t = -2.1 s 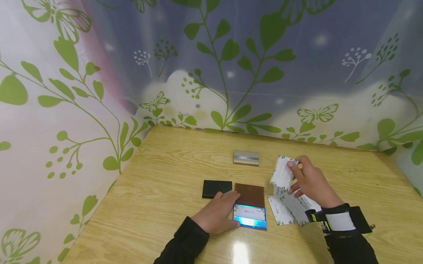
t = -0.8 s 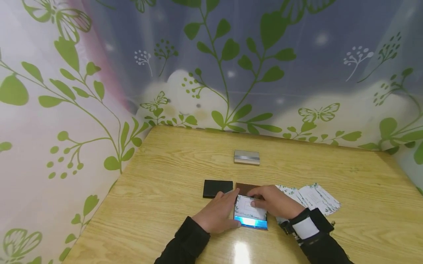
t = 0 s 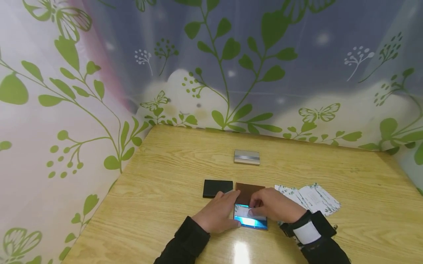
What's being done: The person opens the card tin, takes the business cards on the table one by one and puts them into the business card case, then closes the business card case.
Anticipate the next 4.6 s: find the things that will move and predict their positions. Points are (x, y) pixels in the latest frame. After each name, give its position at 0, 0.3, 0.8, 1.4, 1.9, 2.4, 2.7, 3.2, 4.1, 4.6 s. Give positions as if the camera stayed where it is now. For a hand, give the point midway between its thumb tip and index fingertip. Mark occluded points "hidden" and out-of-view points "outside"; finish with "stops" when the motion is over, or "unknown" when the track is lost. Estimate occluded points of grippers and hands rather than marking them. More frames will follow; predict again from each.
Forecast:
white business card with leafy border: (313, 197) (309, 201) (303, 206) (307, 207) (301, 201) (307, 195) (304, 179) (267, 192) (250, 205) (246, 212)
right hand: (248, 207) (272, 190) (296, 196) (301, 193) (300, 192) (308, 186) (303, 178) (265, 183) (247, 196) (246, 205)

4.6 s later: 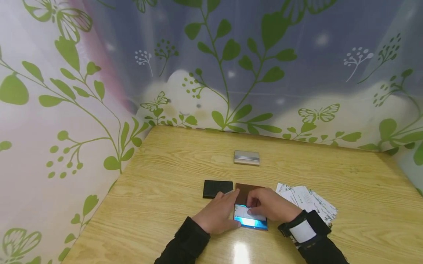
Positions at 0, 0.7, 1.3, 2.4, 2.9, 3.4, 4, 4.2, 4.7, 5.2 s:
white business card with leafy border: (304, 199) (303, 202) (305, 196) (250, 205) (251, 206) (249, 210) stops
white business card with yellow swoosh: hidden hidden hidden hidden hidden hidden hidden hidden (297, 200) (277, 188)
right hand: (246, 206) (298, 190) (304, 188) (246, 193) (245, 194) (244, 201) (260, 192) (285, 192) (295, 190) (275, 180)

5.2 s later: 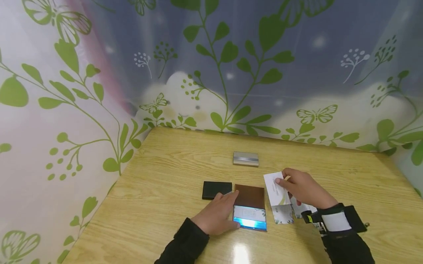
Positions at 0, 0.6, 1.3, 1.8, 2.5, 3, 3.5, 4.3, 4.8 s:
white business card with yellow swoosh: (276, 188) (249, 204) (250, 202) (249, 206) (246, 213) (250, 214) (250, 214) (250, 214) hidden
white business card with leafy border: hidden hidden hidden hidden (296, 204) (296, 204) (293, 199) (264, 184) (250, 202)
right hand: (274, 181) (243, 193) (243, 188) (243, 197) (242, 206) (281, 190) (293, 194) (264, 176) (250, 194)

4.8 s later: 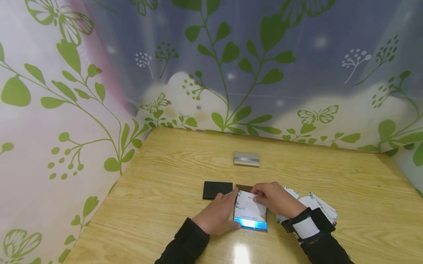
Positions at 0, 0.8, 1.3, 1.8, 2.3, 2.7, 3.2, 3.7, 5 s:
white business card with leafy border: (251, 202) (247, 213) (250, 214) (250, 214) (250, 214) (250, 214) (250, 214) (250, 214) hidden
white business card with floral corners: hidden hidden (286, 208) (290, 201) (291, 198) (294, 194) (262, 184) (252, 199) (248, 214)
right hand: (250, 194) (249, 206) (288, 193) (294, 190) (290, 191) (289, 181) (263, 182) (255, 193) (251, 208)

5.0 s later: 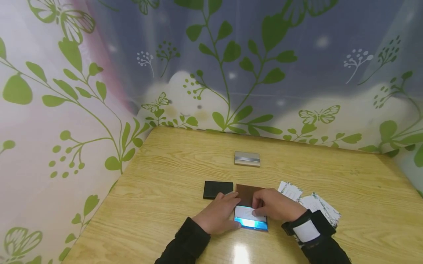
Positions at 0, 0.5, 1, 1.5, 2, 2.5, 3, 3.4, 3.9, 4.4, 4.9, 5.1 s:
white business card with leafy border: (291, 192) (286, 195) (288, 197) (285, 188) (268, 187) (249, 201) (248, 209) (248, 210) (250, 211) stops
right hand: (251, 208) (286, 191) (294, 191) (286, 181) (267, 179) (247, 191) (246, 200) (247, 202) (247, 201) (245, 206) (267, 166) (281, 169)

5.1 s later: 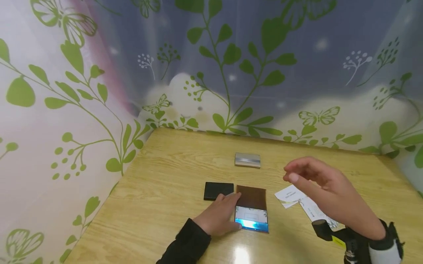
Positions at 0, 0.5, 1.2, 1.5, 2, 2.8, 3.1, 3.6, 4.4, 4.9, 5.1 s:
white business card with leafy border: (314, 210) (308, 205) (312, 211) (313, 211) (317, 206) (251, 199) (251, 206) (248, 215) stops
white business card with yellow swoosh: (290, 196) (290, 196) (290, 196) (290, 196) (290, 196) (290, 196) (290, 196) (290, 196) (290, 196) (278, 201) (282, 200)
right hand: (281, 171) (295, 201) (305, 203) (307, 208) (313, 194) (247, 189) (245, 195) (245, 207) (248, 198) (276, 188) (286, 197)

